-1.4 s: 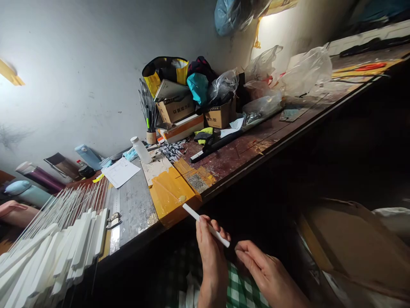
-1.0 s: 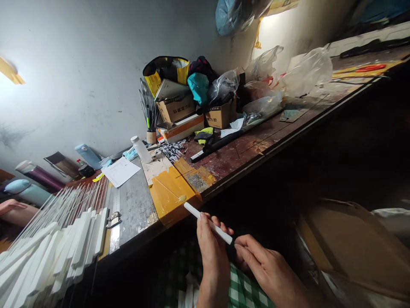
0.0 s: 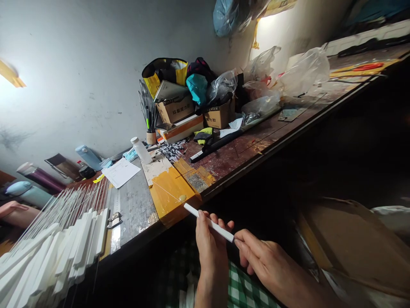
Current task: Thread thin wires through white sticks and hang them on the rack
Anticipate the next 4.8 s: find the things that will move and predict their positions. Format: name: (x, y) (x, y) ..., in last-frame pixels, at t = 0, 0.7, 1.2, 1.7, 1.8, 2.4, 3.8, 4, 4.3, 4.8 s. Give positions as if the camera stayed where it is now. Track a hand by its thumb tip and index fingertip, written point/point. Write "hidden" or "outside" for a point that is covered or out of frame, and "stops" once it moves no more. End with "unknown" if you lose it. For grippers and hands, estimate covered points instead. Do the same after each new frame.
white foam stick with thin wire through it: (209, 222) (204, 223) (205, 223) (209, 226) (214, 227) (209, 224) (211, 232) (212, 233) (212, 234) (214, 237)
left hand: (201, 210)/(207, 214) (196, 209)/(202, 214) (199, 211)/(206, 217) (205, 214)/(211, 222) (207, 215)/(212, 223) (202, 212)/(207, 218) (205, 217)/(210, 223) (206, 217)/(210, 225) (205, 219)/(210, 226) (206, 221)/(212, 228)
right hand: (236, 241)/(239, 257) (245, 255)/(254, 281) unknown

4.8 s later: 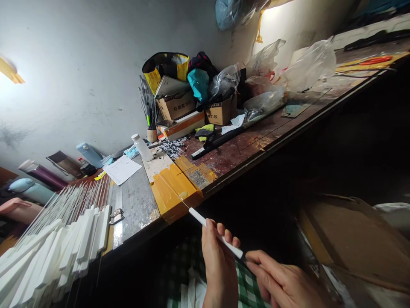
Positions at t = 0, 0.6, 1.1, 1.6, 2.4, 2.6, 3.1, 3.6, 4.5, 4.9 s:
white foam stick with thin wire through it: (216, 233) (215, 232) (199, 226) (207, 232) (220, 242) (219, 242) (190, 236) (173, 244) (167, 242) (166, 240)
left hand: (208, 218)/(214, 224) (208, 218)/(214, 224) (200, 219)/(207, 226) (200, 224)/(216, 228) (221, 249)/(218, 248) (221, 250)/(217, 248) (196, 241)/(192, 235) (165, 239)/(180, 240) (172, 243)/(165, 244) (168, 243)/(165, 241)

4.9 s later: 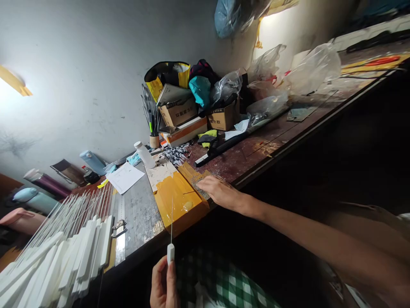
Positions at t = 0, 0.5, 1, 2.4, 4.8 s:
white foam stick with thin wire through it: (170, 257) (195, 264) (210, 267) hidden hidden
left hand: (172, 261)/(169, 257) (194, 272)/(192, 263) unknown
right hand: (206, 189)/(197, 193) (216, 241)/(200, 237) (248, 257)/(240, 261) (202, 142)/(204, 138) (196, 176)/(195, 179)

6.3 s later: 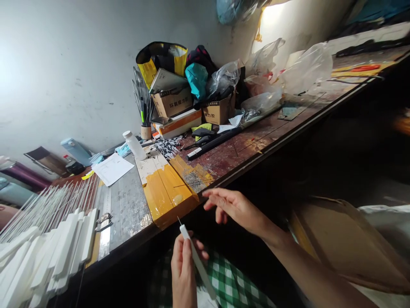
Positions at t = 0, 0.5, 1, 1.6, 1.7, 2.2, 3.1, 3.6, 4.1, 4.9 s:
white foam stick with thin wire through it: (197, 261) (207, 232) (208, 227) (210, 228) (210, 228) (212, 230) (213, 231) (212, 231) (217, 232) (207, 229)
left hand: (188, 238)/(193, 235) (193, 213)/(196, 218) (192, 207)/(197, 212) (192, 207)/(197, 210) (190, 207)/(197, 208) (193, 210)/(199, 212) (194, 212)/(198, 210) (192, 210)/(197, 210) (194, 209)/(201, 210) (190, 208)/(195, 208)
right hand: (209, 196)/(202, 195) (233, 261)/(235, 266) (235, 250)/(236, 262) (239, 250)/(239, 267) (238, 250)/(239, 268) (244, 254)/(245, 273) (246, 254)/(252, 278) (244, 255)/(250, 277) (251, 261)/(253, 275) (238, 254)/(234, 267)

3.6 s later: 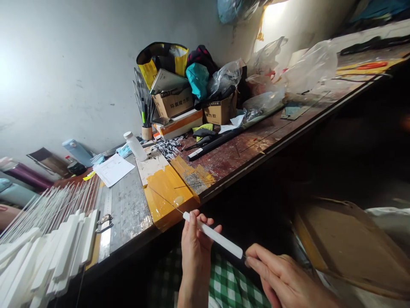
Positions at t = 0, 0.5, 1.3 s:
right hand: (246, 259)/(253, 282) (254, 266)/(256, 281) (240, 258)/(237, 272)

